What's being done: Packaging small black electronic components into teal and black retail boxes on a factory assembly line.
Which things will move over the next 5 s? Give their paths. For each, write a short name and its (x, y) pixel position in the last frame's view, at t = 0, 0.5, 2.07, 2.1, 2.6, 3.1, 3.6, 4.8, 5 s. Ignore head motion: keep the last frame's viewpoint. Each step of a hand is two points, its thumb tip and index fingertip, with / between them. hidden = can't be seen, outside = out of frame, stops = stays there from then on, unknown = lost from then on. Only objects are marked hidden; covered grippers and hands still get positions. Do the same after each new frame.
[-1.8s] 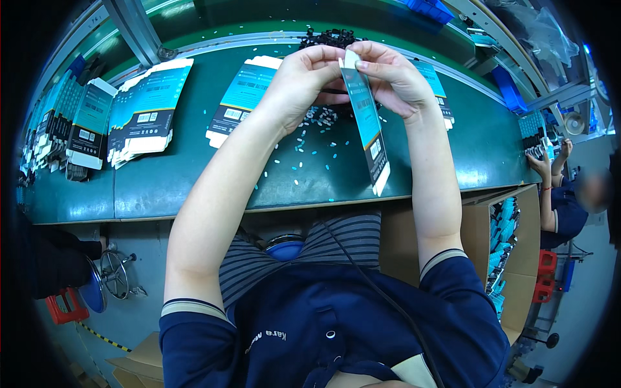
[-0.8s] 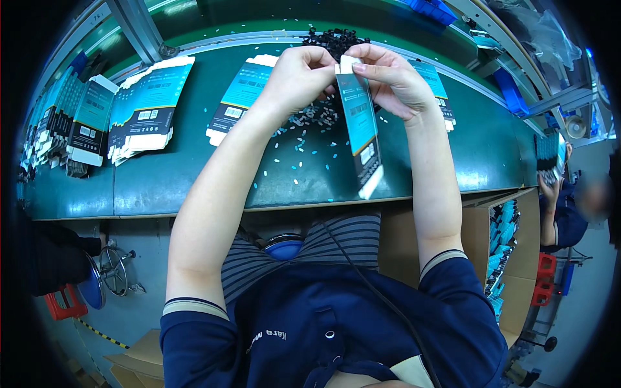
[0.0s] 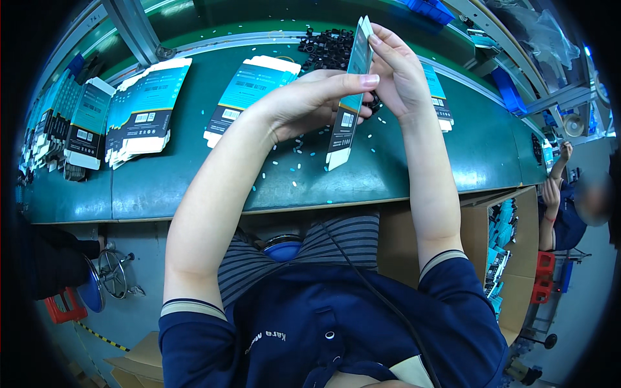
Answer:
teal and black retail box: (350, 95) (321, 51) (332, 97) (331, 98) (329, 108) (319, 90) (436, 97) stops
teal and black retail box: (244, 97) (244, 97) (244, 97) (244, 97) (244, 97) (244, 97) (261, 107) (342, 103) (348, 102)
left hand: (373, 68)/(372, 84) (324, 20)/(341, 30) (311, 36)/(312, 41) (312, 35)/(314, 40) (317, 45)/(306, 49) (291, 24)/(276, 41) (282, 90)/(244, 64) (336, 55)/(338, 51) (341, 58)/(344, 52)
right hand: (381, 36)/(371, 26) (348, 45)/(326, 69) (362, 36)/(353, 47) (361, 37)/(353, 47) (350, 43)/(355, 48) (338, 68)/(335, 47) (441, 73)/(453, 77) (359, 50)/(356, 44) (358, 49)/(355, 42)

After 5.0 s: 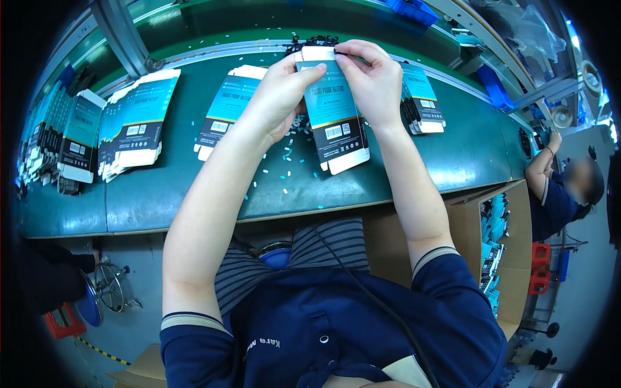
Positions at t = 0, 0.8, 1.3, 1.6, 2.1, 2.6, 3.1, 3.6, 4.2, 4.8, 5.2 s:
teal and black retail box: (333, 110) (330, 112) (335, 120) (335, 118) (337, 122) (350, 132) (343, 105) (318, 98) (282, 55) (309, 86) (313, 105)
small black component: (336, 52) (334, 57) hidden hidden hidden hidden hidden hidden (250, 8) (305, 36) hidden
left hand: (325, 66)/(328, 59) (328, 68)/(335, 59) (330, 75)/(335, 61) (330, 74)/(333, 60) (322, 66)/(331, 65) (322, 86)/(315, 90) (317, 71)/(313, 76) (315, 52)/(331, 67) (270, 25)/(296, 30) (288, 43)/(306, 57) (296, 57)/(288, 56)
right hand: (341, 56)/(339, 49) (337, 59)/(346, 45) (335, 65)/(341, 58) (334, 65)/(337, 55) (340, 66)/(331, 52) (333, 82)/(324, 73) (359, 54)/(353, 44) (342, 53)/(339, 44) (334, 53)/(322, 78) (331, 59)/(332, 57) (331, 60)/(326, 48)

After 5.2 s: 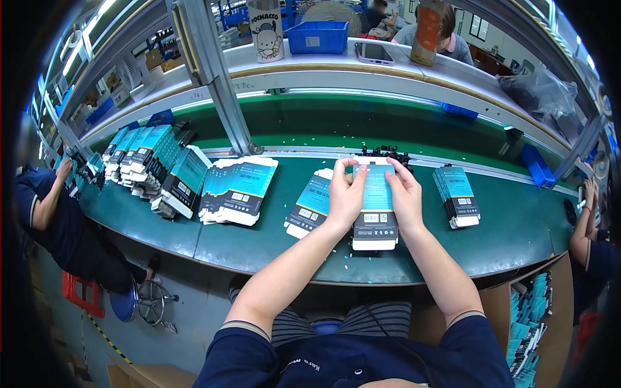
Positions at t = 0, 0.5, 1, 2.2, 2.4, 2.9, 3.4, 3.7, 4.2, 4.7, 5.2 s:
teal and black retail box: (375, 206) (373, 210) (377, 217) (466, 191) stops
teal and black retail box: (313, 203) (313, 203) (313, 203) (323, 201) (327, 201) (358, 193) (387, 207) (392, 210) (396, 217) (399, 216) (398, 226)
small black component: hidden hidden hidden hidden (410, 170) (413, 171) (397, 168) (395, 170) hidden hidden hidden
left hand: (364, 167)/(359, 166) (359, 163)/(361, 170) (367, 172)/(359, 176) (333, 197)/(311, 160) (338, 193)/(317, 160) (353, 159)/(349, 157) (380, 177)/(383, 171) (391, 187)/(393, 178) (386, 191)/(388, 174) (373, 173)/(380, 170) (375, 188)/(377, 185)
right hand: (389, 171)/(386, 160) (393, 166)/(383, 168) (387, 170)/(394, 178) (415, 181)/(413, 166) (411, 176)/(411, 165) (419, 173)/(417, 169) (401, 171)/(400, 158) (397, 172)/(397, 158) (391, 176)/(393, 167) (388, 174)/(386, 164) (377, 184)/(376, 176)

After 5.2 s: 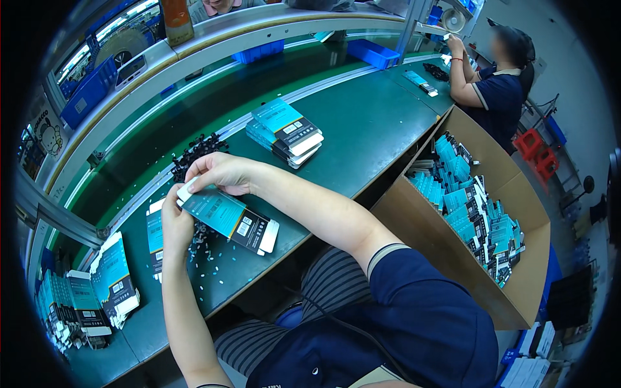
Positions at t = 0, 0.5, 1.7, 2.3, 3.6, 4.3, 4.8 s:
teal and black retail box: (227, 216) (217, 218) (164, 198) (188, 201) (203, 220) (278, 98) (283, 125)
small black component: hidden hidden (129, 172) (166, 163) hidden hidden hidden
left hand: (195, 193)/(195, 189) (187, 187)/(194, 184) (135, 184)/(164, 166) (161, 180)/(174, 175) (165, 189)/(166, 194) (163, 195)/(145, 199) (180, 222)/(145, 206)
right hand: (190, 189)/(187, 183) (189, 180)/(185, 175) (177, 189)/(186, 209) (183, 170)/(185, 152) (185, 172)/(193, 171) (281, 87)/(282, 90) (240, 144)/(241, 139)

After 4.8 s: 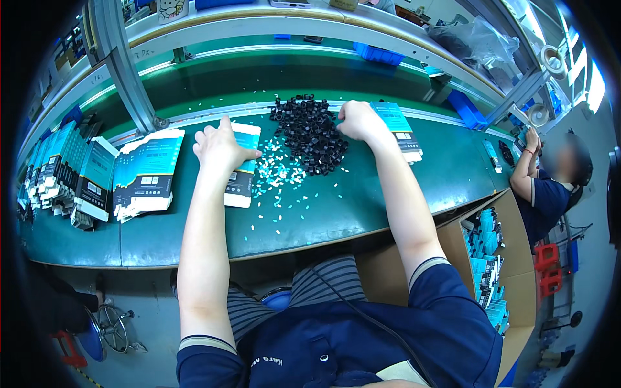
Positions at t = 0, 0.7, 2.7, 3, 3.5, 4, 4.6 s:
teal and black retail box: (242, 165) (274, 148) (305, 162) (300, 172) (305, 171) (296, 154) (268, 137)
left hand: (251, 157)/(223, 123) (275, 118)/(259, 107) (297, 117)/(306, 118) (296, 128)/(299, 123) (293, 130)/(288, 127) (299, 110)/(317, 129) (248, 95)/(278, 93)
right hand: (342, 123)/(343, 120) (331, 102)/(332, 102) (314, 113)/(308, 102) (304, 123)/(297, 115) (298, 125)/(294, 117) (318, 99)/(311, 92) (294, 113)/(292, 143)

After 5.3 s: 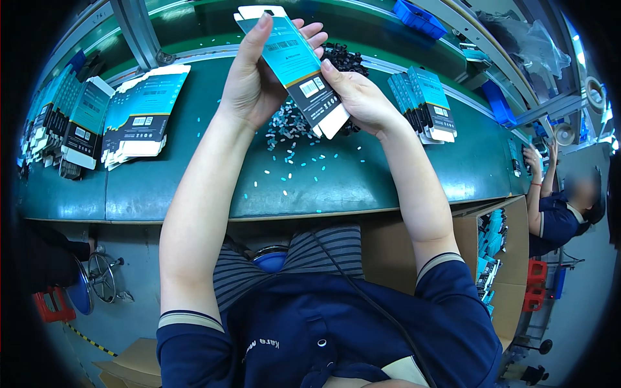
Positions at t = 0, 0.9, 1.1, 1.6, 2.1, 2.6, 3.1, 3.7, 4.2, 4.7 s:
teal and black retail box: (294, 70) (295, 77) (276, 66) (263, 48) (271, 43) (302, 48) (310, 94) (319, 110) (310, 117) (311, 122)
small black component: (268, 13) (281, 15) (264, 12) (223, 7) (255, 17) (283, 29) (306, 41) (319, 58) hidden hidden
left hand: (259, 19)/(300, 21) (280, 28)/(310, 29) (239, 17)/(282, 22) (235, 18)/(263, 3) (293, 33)/(294, 22) (284, 26)/(310, 41) (298, 46)/(312, 60) (304, 50)/(299, 60) (287, 56)/(289, 66) (287, 65)/(275, 75)
right hand: (324, 62)/(301, 87) (308, 75)/(300, 94) (317, 77)/(308, 68) (320, 70)/(301, 57) (327, 62)/(310, 64) (334, 56)/(309, 70) (326, 59)/(311, 70) (334, 57)/(337, 62) (324, 57)/(317, 62) (314, 65)/(325, 71)

